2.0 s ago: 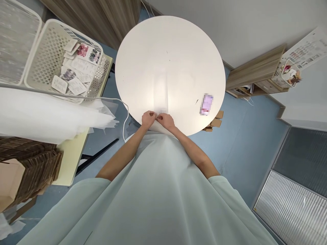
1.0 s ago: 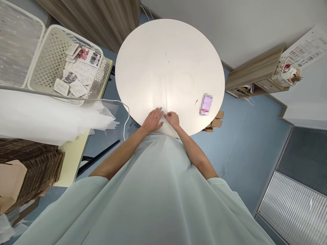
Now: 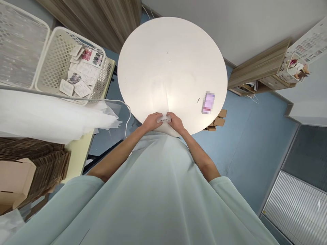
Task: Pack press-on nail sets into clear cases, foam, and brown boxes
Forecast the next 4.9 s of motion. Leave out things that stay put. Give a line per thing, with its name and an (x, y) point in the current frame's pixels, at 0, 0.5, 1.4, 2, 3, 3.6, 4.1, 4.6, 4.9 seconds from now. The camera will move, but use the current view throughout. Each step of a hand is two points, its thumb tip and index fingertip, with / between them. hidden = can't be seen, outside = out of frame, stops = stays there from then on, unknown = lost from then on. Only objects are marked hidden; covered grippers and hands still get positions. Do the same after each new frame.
white foam-wrapped nail case: (163, 116) (160, 107) (162, 109) (162, 115) (162, 109) (161, 113) (160, 107) stops
left hand: (162, 122)/(164, 116) (157, 113)/(156, 110) (159, 118)/(164, 109) (161, 122)/(161, 116) (159, 114)/(162, 108) (160, 121)/(161, 116) (160, 110)/(157, 111) (155, 110)/(149, 107) (157, 114)/(152, 110)
right hand: (168, 121)/(165, 116) (165, 111)/(166, 110) (167, 117)/(161, 111) (166, 121)/(164, 117) (163, 117)/(163, 109) (163, 121)/(163, 116) (164, 108)/(163, 103) (163, 109)/(165, 108) (160, 113)/(164, 115)

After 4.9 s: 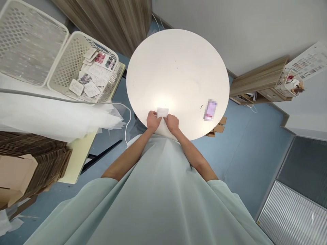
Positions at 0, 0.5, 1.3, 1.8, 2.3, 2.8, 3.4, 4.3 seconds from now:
white foam-wrapped nail case: (162, 112) (148, 109) (148, 111) stops
brown cardboard mailer box: (15, 177) (15, 177) (15, 177) (15, 177) outside outside outside (68, 115)
left hand: (160, 117)/(157, 114) (144, 113)/(142, 110) (142, 122)/(144, 116) (73, 148)/(70, 140) (42, 171)/(42, 164) (27, 172)/(42, 163) (14, 180)/(26, 166) (102, 142)/(119, 130)
right hand: (164, 117)/(167, 119) (149, 112)/(152, 115) (162, 124)/(160, 123) (109, 145)/(109, 146) (34, 167)/(36, 168) (30, 174)/(33, 171) (56, 163)/(57, 159) (135, 120)/(144, 126)

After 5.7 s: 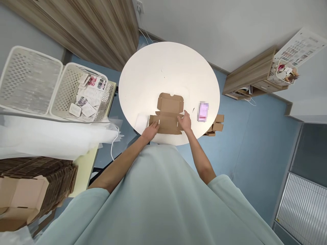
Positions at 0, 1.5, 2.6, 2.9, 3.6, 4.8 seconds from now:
left hand: (155, 132)/(160, 125) (155, 126)/(157, 120) (159, 125)/(158, 122) (158, 125)/(158, 123) (158, 126)/(157, 125) (160, 128)/(160, 127)
right hand: (179, 117)/(184, 110) (173, 129)/(174, 116) (171, 130)/(173, 116) (170, 132)/(173, 116) (184, 126)/(186, 124) (181, 126)/(180, 128)

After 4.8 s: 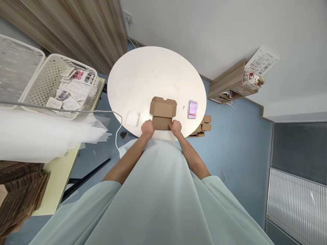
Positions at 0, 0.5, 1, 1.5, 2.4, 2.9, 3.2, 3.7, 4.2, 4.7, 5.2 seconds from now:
white foam-wrapped nail case: (133, 118) (133, 118) (132, 118) (137, 119) (164, 122) (164, 121) (166, 120) (166, 120) (166, 120) hidden hidden
left hand: (151, 125)/(151, 125) (146, 121)/(140, 119) (137, 121)/(127, 117) (137, 120)/(132, 119) (159, 124)/(157, 123) (157, 125)/(156, 127) (157, 116)/(153, 112) (157, 111)/(149, 101) (158, 113)/(155, 101) (154, 127)/(153, 116) (152, 128)/(155, 124)
right hand: (172, 124)/(172, 126) (171, 123)/(174, 127) (168, 123)/(170, 127) (160, 121)/(161, 123) (165, 123)/(167, 123) (165, 124)/(165, 123) (169, 118)/(170, 118) (172, 110)/(177, 107) (173, 112)/(177, 105) (171, 129)/(174, 121) (171, 131)/(171, 127)

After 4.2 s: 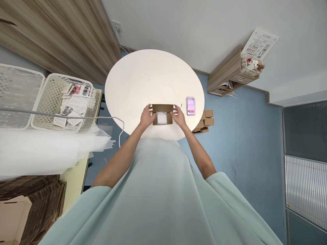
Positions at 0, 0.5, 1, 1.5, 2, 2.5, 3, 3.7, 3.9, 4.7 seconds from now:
brown cardboard mailer box: (162, 114) (162, 119) (162, 121) (162, 123) (161, 124) (161, 123) (163, 122) stops
left hand: (155, 114)/(151, 103) (155, 129)/(152, 118) (152, 130)/(155, 126) (153, 132)/(155, 128) (151, 132)/(152, 128) (151, 131)/(151, 127) (154, 127)/(152, 123) (155, 123)/(154, 120) stops
right hand: (170, 111)/(174, 104) (171, 128)/(173, 120) (172, 130)/(171, 127) (169, 133)/(170, 130) (171, 132)/(169, 130) (171, 131)/(170, 127) (172, 127)/(171, 126) (175, 122)/(173, 124) (174, 122)/(173, 121) (174, 120)/(172, 121)

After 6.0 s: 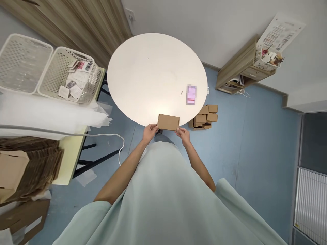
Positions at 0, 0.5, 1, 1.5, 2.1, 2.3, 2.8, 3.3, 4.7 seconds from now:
brown cardboard mailer box: (168, 122) (194, 139) (209, 131) (213, 126) (207, 121) (203, 121) (199, 118) stops
left hand: (158, 125)/(157, 126) (185, 142)/(184, 140) (203, 135)/(202, 133) (209, 130)/(207, 128) (202, 125)/(202, 123) (200, 124)/(199, 123) unknown
right hand: (176, 127)/(178, 129) (202, 147)/(203, 148) (220, 136)/(220, 138) (224, 128)/(223, 130) (215, 123)/(216, 124) (211, 122)/(211, 124) (205, 120)/(207, 121) (210, 124)/(211, 125) (208, 123)/(207, 122)

